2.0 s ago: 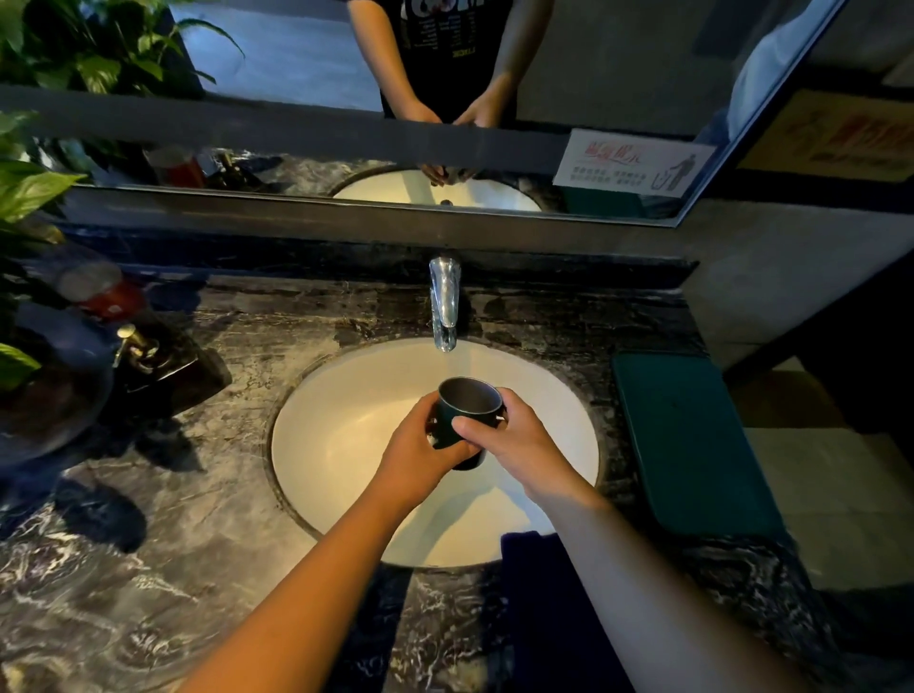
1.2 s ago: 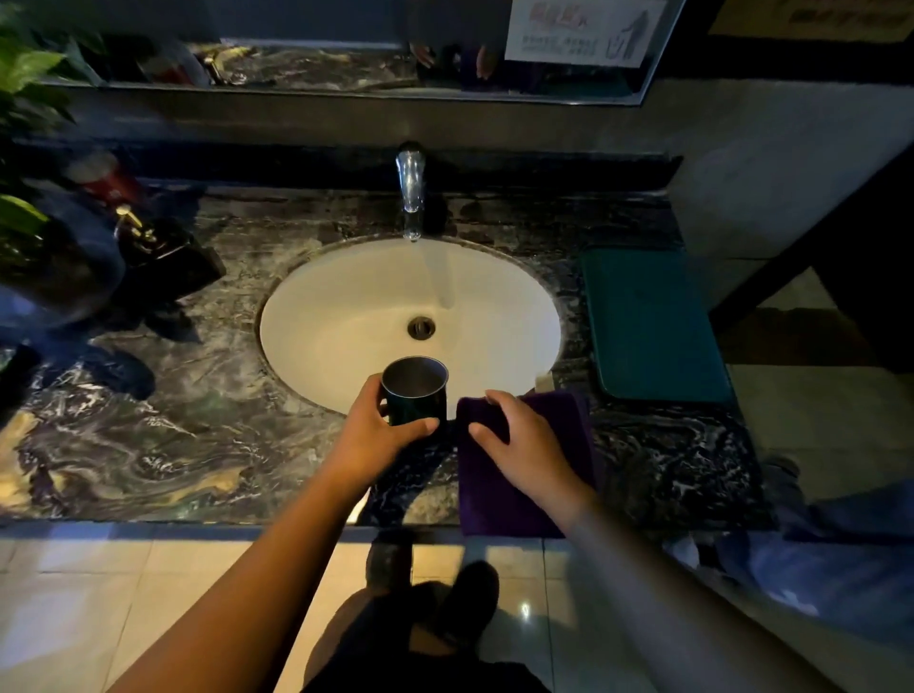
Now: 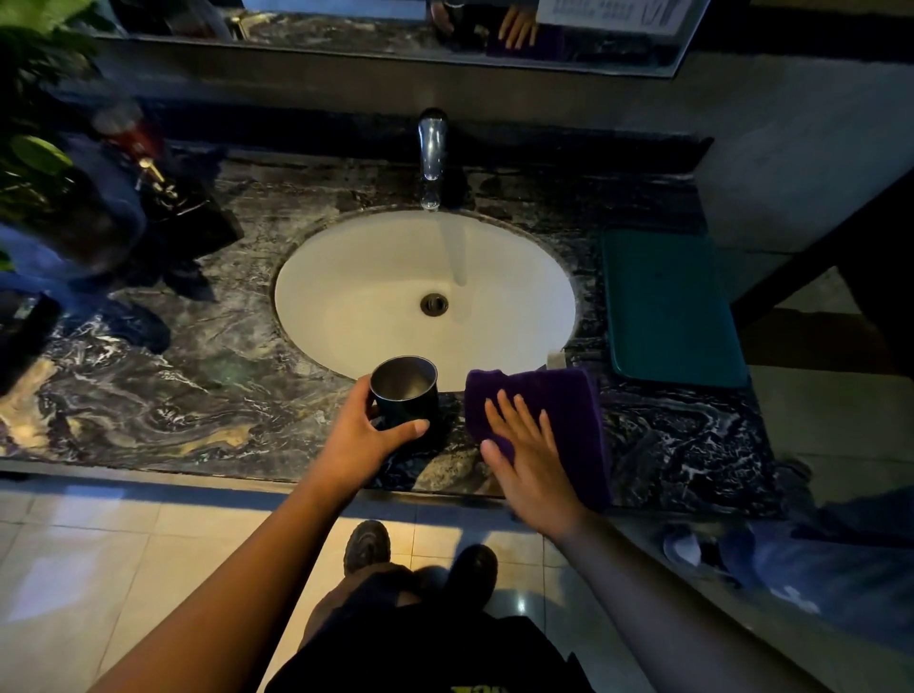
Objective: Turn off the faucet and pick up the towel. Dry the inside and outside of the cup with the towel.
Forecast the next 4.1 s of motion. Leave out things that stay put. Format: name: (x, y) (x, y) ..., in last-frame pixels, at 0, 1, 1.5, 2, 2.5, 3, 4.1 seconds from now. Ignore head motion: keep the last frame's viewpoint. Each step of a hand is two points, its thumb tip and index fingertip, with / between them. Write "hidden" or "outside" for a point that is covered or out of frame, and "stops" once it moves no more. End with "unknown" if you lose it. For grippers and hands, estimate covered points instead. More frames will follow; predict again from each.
dark green metal cup: (404, 396) (420, 283) (344, 234) (366, 250) (393, 265) (402, 265) (395, 253)
purple towel: (543, 433) (489, 336) (452, 310) (421, 322) (447, 348) (450, 336) (454, 325)
left hand: (425, 421)/(400, 374) (434, 305)/(414, 247) (356, 246)/(353, 207) (378, 255)/(372, 228) (387, 263)/(396, 251) (383, 259)/(377, 214) (391, 237)/(383, 236)
right hand: (486, 435)/(487, 397) (511, 273)/(460, 261) (486, 226)/(413, 226) (380, 207)/(389, 228) (453, 240)/(420, 247) (447, 240)/(430, 235) (456, 226)/(424, 226)

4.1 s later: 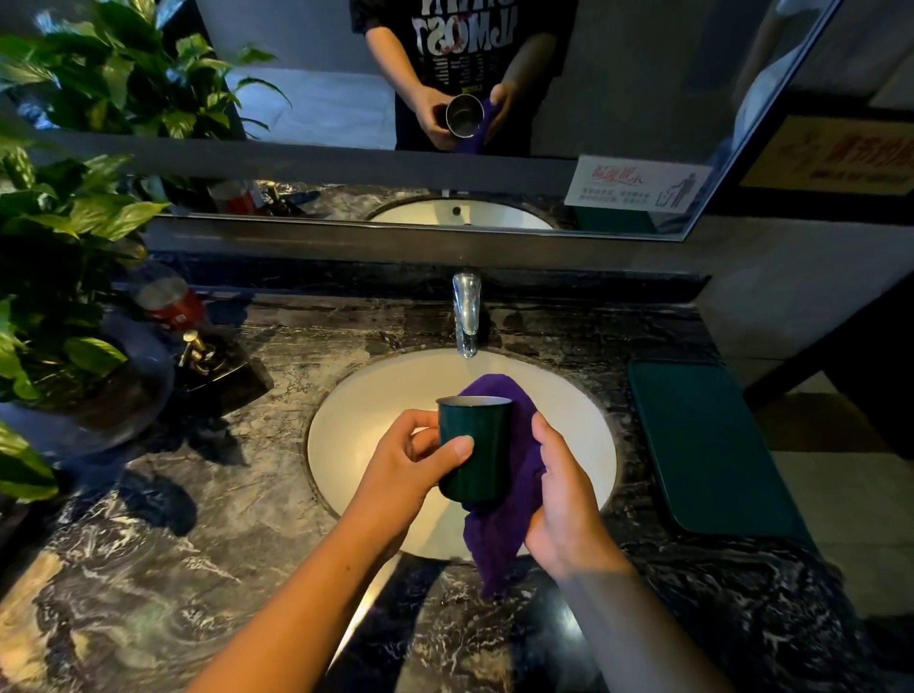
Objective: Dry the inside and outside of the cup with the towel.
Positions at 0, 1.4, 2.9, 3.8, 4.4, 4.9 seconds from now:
dark green metal cup: (474, 450) (476, 461) (504, 490) (507, 473) (518, 473) (509, 458)
purple towel: (510, 489) (513, 499) (542, 516) (541, 528) (538, 561) (535, 563)
left hand: (476, 442)/(454, 426) (474, 445)/(466, 417) (509, 472)/(507, 448) (516, 477)/(511, 443) (540, 515)/(511, 439) (532, 501)/(504, 427)
right hand: (532, 418)/(494, 413) (536, 434)/(499, 419) (538, 469)/(531, 440) (584, 466)/(535, 444) (596, 499)/(539, 482) (578, 501)/(539, 488)

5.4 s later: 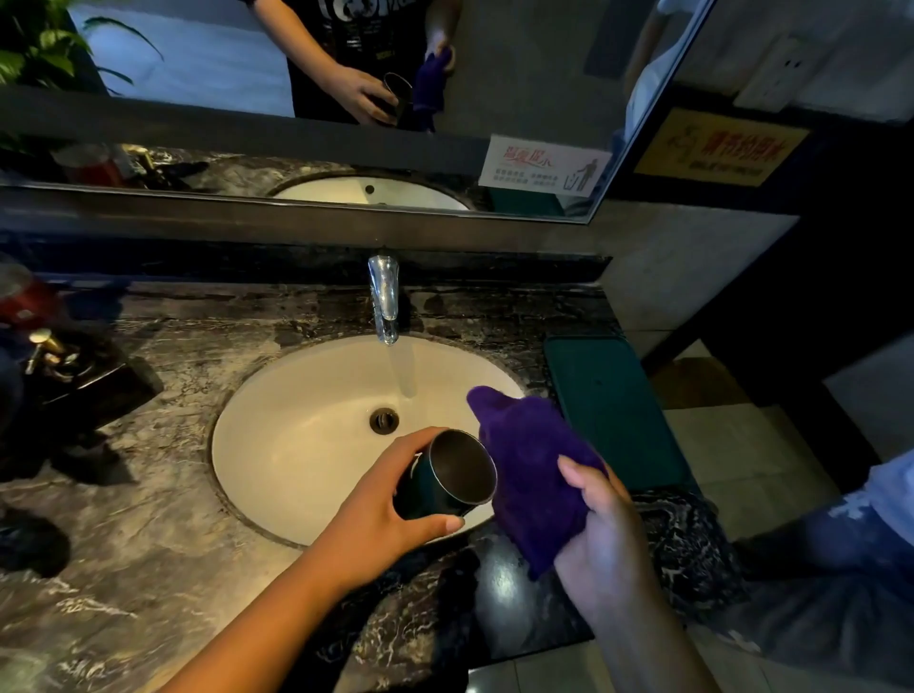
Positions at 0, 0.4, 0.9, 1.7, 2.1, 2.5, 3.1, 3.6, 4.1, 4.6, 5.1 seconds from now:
dark green metal cup: (446, 476) (419, 467) (429, 369) (439, 438) (429, 460) (433, 470) (447, 471) (433, 481) (452, 467) (437, 460) (441, 465)
purple towel: (533, 473) (485, 492) (454, 449) (462, 509) (456, 520) (465, 529) (464, 535) (483, 536) (467, 533) stops
left hand: (458, 517)/(449, 431) (438, 506)/(423, 428) (444, 382)/(436, 320) (449, 405)/(440, 403) (428, 403)/(427, 421) (409, 412)/(426, 428) (424, 418)/(438, 435) (410, 423)/(426, 448) (444, 433)/(450, 419) (414, 411)/(431, 422) (414, 399)/(428, 402)
right hand: (558, 470)/(539, 433) (488, 473)/(472, 448) (470, 415)/(443, 384) (469, 433)/(459, 390) (448, 450)/(460, 397) (454, 456)/(455, 418) (483, 440)/(446, 453) (463, 433)/(469, 398) (475, 429)/(445, 449) (464, 411)/(457, 402) (466, 434)/(454, 423)

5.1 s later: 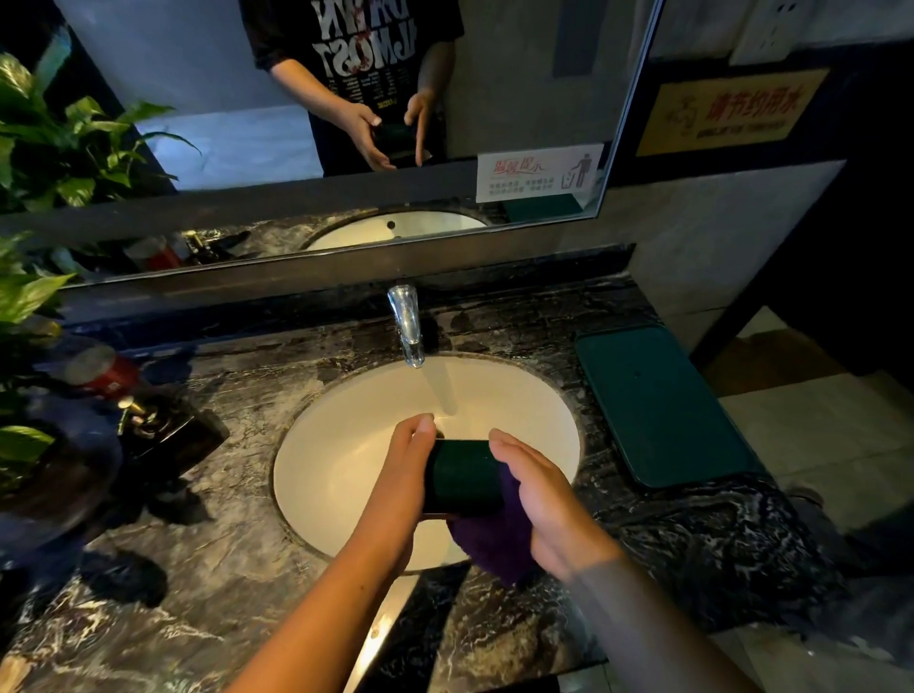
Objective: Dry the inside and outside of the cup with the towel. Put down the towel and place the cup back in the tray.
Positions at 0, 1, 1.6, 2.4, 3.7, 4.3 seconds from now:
dark green metal cup: (463, 476) (461, 498) (476, 483) (445, 513) (444, 511) (458, 522)
purple towel: (498, 537) (509, 548) (511, 547) (499, 487) (562, 533) (635, 471)
left hand: (428, 415)/(446, 417) (433, 441)/(457, 463) (470, 442)/(470, 452) (448, 465)/(469, 495) (414, 476)/(439, 488) (433, 489)/(460, 496)
right hand: (487, 443)/(478, 434) (479, 452)/(482, 435) (507, 444)/(477, 460) (447, 527)/(466, 424) (591, 504)/(573, 488) (636, 514)/(621, 463)

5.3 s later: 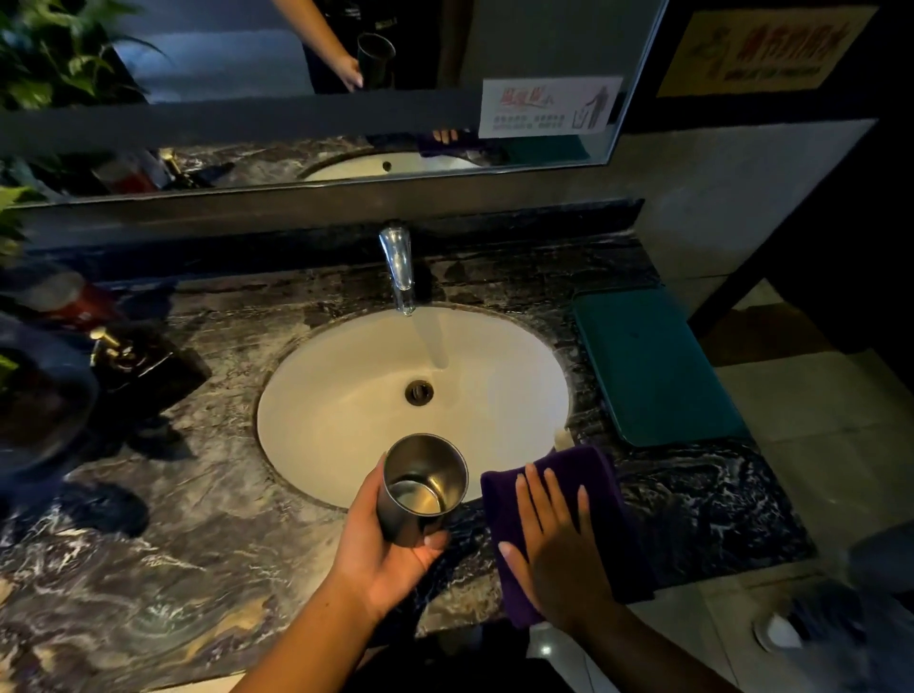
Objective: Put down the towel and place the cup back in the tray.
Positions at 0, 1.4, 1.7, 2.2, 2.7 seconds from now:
dark green metal cup: (421, 487) (450, 429) (589, 395) (670, 344) (664, 338)
left hand: (402, 461)/(446, 463) (448, 457)/(441, 385) (585, 424)/(573, 370) (658, 371)/(645, 337) (660, 368)/(637, 337)
right hand: (501, 550)/(524, 492) (433, 444)/(458, 398) (570, 417)/(587, 376) (663, 363)/(665, 332) (660, 364)/(670, 328)

